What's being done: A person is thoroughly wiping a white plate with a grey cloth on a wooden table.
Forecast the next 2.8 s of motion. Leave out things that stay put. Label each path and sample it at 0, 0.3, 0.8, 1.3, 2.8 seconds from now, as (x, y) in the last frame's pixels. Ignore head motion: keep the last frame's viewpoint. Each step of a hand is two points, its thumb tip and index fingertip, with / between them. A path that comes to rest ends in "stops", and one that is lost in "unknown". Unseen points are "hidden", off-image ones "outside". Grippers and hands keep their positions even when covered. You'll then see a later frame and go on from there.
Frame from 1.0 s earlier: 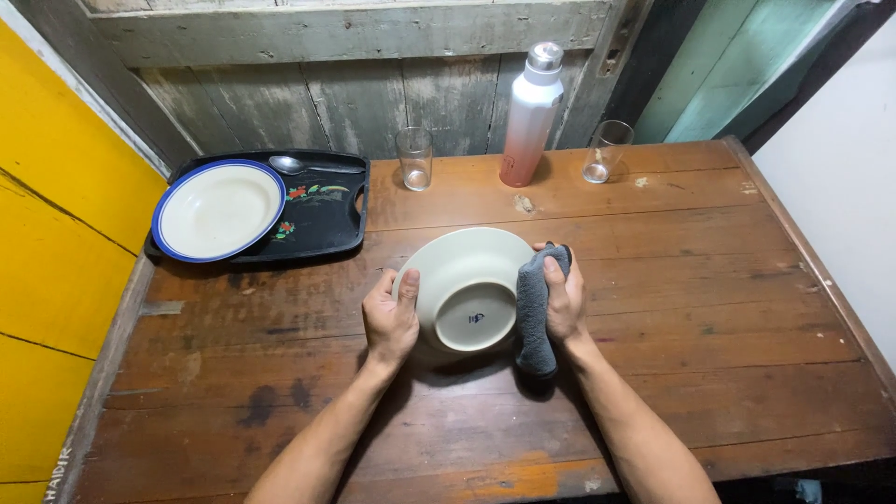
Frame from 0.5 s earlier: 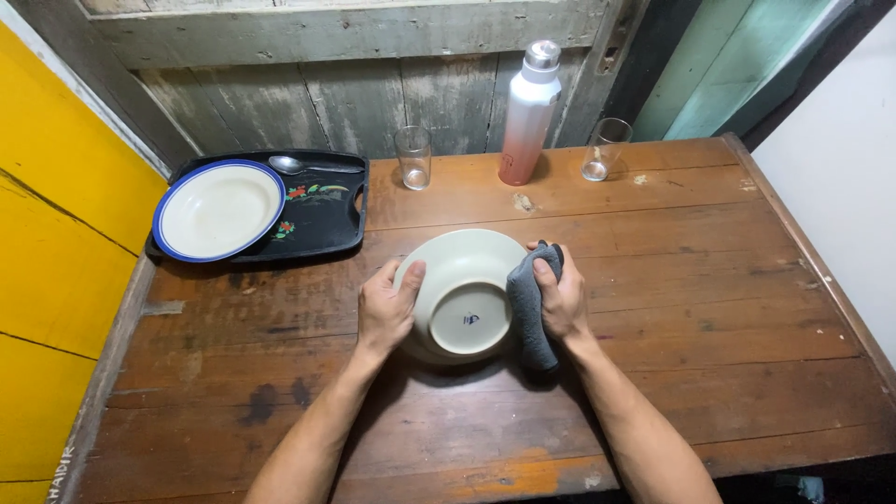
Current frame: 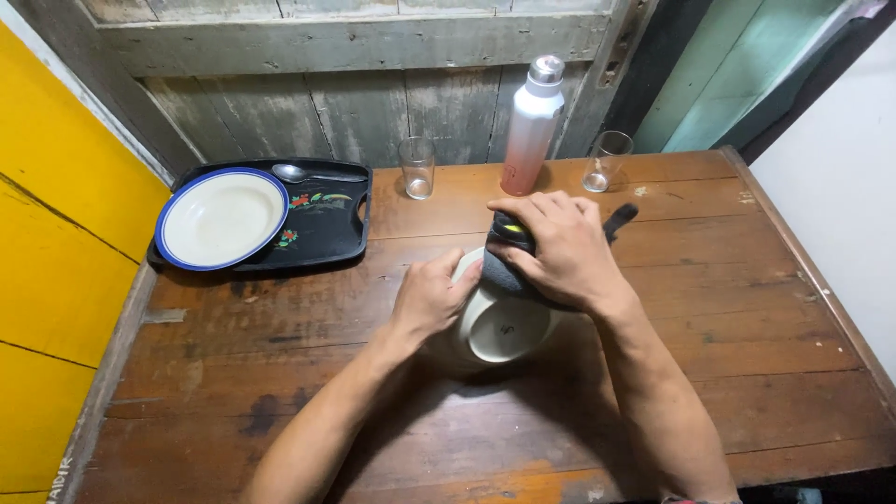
grey cloth: (510, 260) (515, 259) (542, 272) (553, 298) (542, 281)
left hand: (483, 263)/(457, 281) (476, 262)/(455, 279) (487, 267)/(461, 283) (480, 267)/(472, 245) (486, 262)/(490, 249)
right hand: (497, 251)/(495, 206) (509, 237)/(517, 200) (537, 240)/(537, 217) (566, 251)/(547, 246) (546, 271)/(554, 231)

